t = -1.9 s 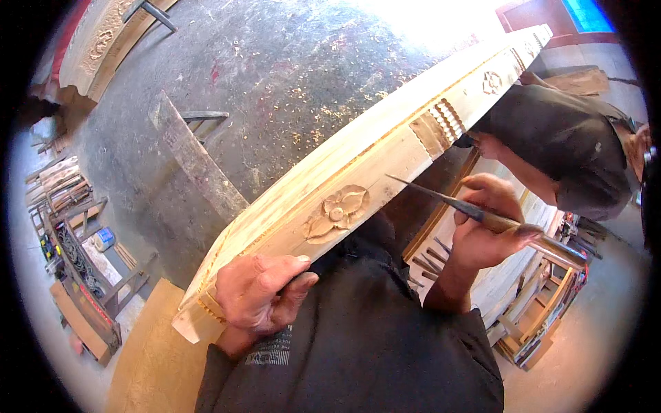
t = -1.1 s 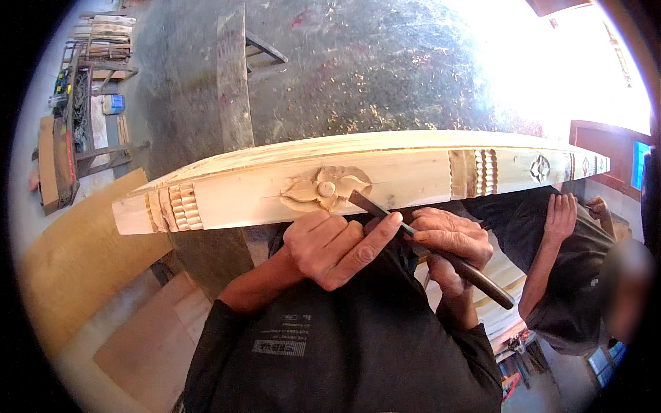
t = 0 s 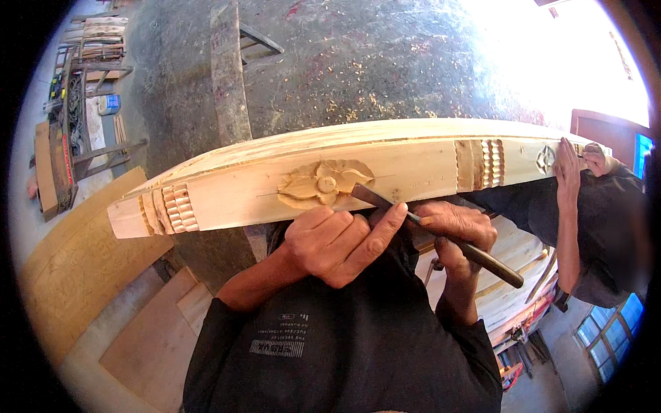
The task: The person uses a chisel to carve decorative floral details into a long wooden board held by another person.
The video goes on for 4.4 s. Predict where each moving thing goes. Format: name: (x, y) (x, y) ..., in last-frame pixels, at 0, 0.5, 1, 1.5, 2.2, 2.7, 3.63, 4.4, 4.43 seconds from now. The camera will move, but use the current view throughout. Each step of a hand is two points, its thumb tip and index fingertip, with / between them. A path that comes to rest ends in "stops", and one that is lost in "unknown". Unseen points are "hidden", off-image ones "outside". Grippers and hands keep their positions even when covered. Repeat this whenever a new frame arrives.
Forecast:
flat chisel with wooden handle: (436, 231) (430, 227) (434, 234) (437, 231) (436, 229) (425, 234) (346, 41) (362, 40) (362, 41)
left hand: (365, 227)/(399, 205) (366, 225)/(395, 201) (364, 229)/(400, 206) (363, 230)/(399, 202) (363, 230)/(397, 203) (351, 225)/(380, 198) (315, 116)/(317, 111) (337, 118)/(338, 122) (336, 116)/(338, 121)
right hand: (436, 240)/(422, 223) (429, 235)/(415, 216) (432, 244)/(421, 222) (433, 239)/(421, 216) (438, 236)/(418, 211) (419, 250)/(410, 215) (313, 7)/(327, 28) outside outside

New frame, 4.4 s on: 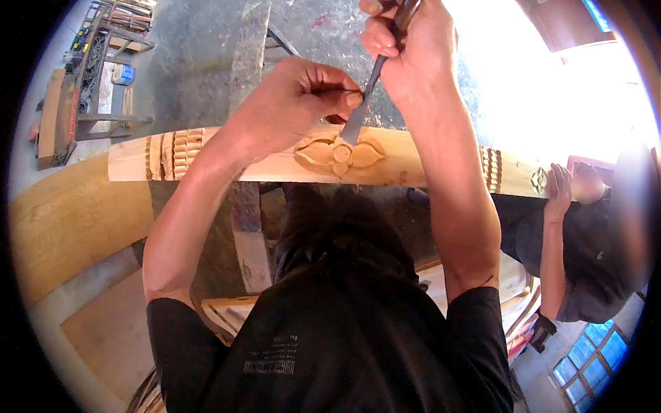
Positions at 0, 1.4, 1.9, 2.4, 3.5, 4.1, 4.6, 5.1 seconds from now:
flat chisel with wooden handle: (393, 39) (424, 37) (394, 46) (390, 49) (386, 50) (390, 48) (386, 48) (380, 48)
left hand: (359, 98)/(358, 106) (343, 86)/(341, 92) (354, 108)/(353, 105) (356, 105)/(355, 102) (350, 110)/(350, 105) (354, 108)/(352, 105) (352, 108)/(350, 106) (346, 109)/(346, 104)
right hand: outside (460, 4)/(435, 7) outside/(402, 5) outside/(404, 3) outside/(400, 10) outside/(401, 1) outside/(395, 4) outside/(387, 1)

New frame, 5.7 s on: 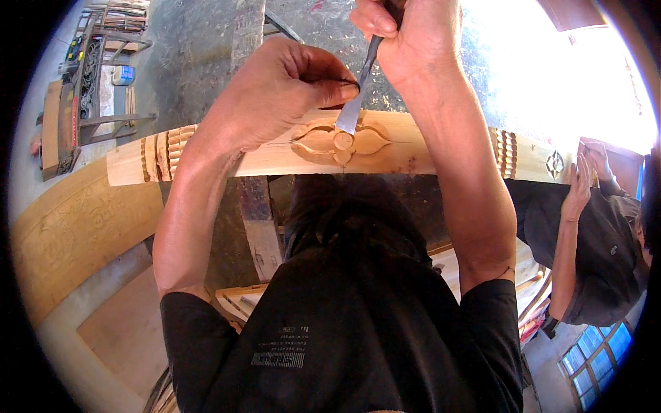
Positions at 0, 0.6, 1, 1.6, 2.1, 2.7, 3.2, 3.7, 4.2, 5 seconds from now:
flat chisel with wooden handle: (381, 29) (385, 25) (396, 7) (303, 21) (302, 27) (297, 31) stops
left hand: (349, 95)/(350, 89) (341, 83)/(344, 83) (351, 68)/(351, 79) (320, 89)/(314, 92) (318, 85)/(315, 86) (315, 86)/(309, 89) (314, 87)/(311, 89) (316, 91)/(312, 91) stops

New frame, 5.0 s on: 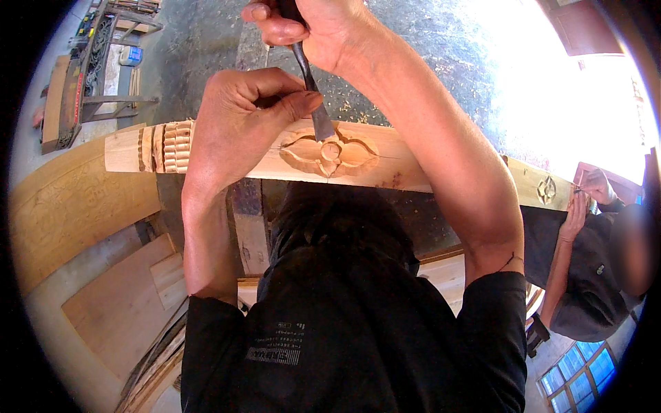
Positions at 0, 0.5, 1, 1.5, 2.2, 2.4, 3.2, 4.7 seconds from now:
flat chisel with wooden handle: (296, 39) (302, 36) (301, 38) (304, 40) (311, 40) (333, 27) (521, 122) (348, 255)
left hand: (313, 98)/(306, 102) (314, 96)/(311, 97) (316, 98)/(311, 99) (318, 99)/(313, 102) (317, 104)/(311, 103) (310, 85)/(313, 88) (285, 63)/(298, 59) (341, 204)/(357, 172)
right hand: outside outside outside outside outside outside (562, 62)/(522, 77) (324, 255)/(359, 211)

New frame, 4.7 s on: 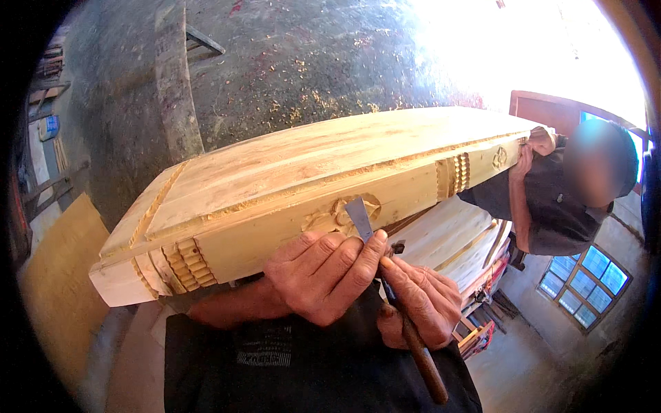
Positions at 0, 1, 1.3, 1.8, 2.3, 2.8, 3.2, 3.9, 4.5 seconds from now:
flat chisel with wooden handle: (393, 295) (388, 294) (386, 292) (384, 293) (384, 292) (384, 291) (386, 291) (389, 285) (414, 275)
left hand: (367, 257)/(375, 232) (358, 257)/(366, 230) (357, 255)/(365, 231) (356, 257)/(364, 232) (355, 258)/(364, 234) (357, 255)/(365, 231) (359, 252)/(366, 228) (360, 249)/(367, 227) (360, 241)/(372, 213)
right hand: (373, 300)/(387, 261) (376, 288)/(379, 257) (374, 288)/(378, 259) (371, 286)/(374, 258) (373, 285)/(375, 259) (371, 285)/(375, 258) (377, 284)/(376, 256) (373, 281)/(376, 255) (391, 264)/(389, 240)

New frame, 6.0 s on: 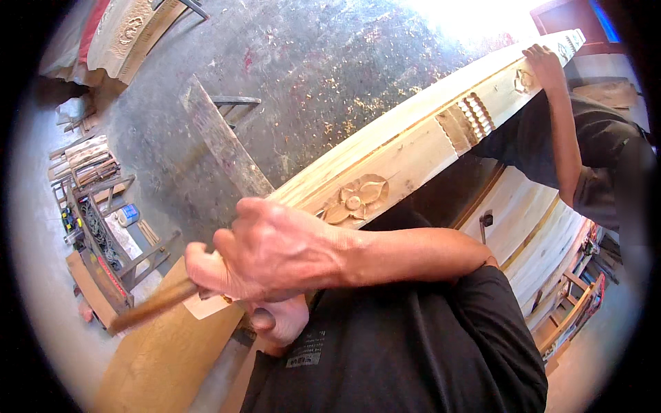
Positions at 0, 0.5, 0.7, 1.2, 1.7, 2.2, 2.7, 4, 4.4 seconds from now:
flat chisel with wooden handle: (225, 274) (241, 267) (242, 262) (255, 256) (251, 259) (254, 265) (255, 267) (239, 242) (231, 229)
left hand: (256, 335)/(235, 251) (255, 340)/(235, 258) (259, 340)/(238, 257) (262, 338)/(241, 259) (259, 330)/(240, 252) (265, 331)/(243, 255) (265, 329)/(244, 257) (256, 290)/(236, 234) (263, 269)/(236, 216)
right hand: (230, 282)/(211, 252) (231, 302)/(206, 265) (239, 298)/(212, 269) (247, 289)/(236, 268) (231, 301)/(212, 263) (248, 296)/(230, 274) (253, 303)/(235, 277) (228, 264)/(216, 238) (207, 250)/(214, 232)

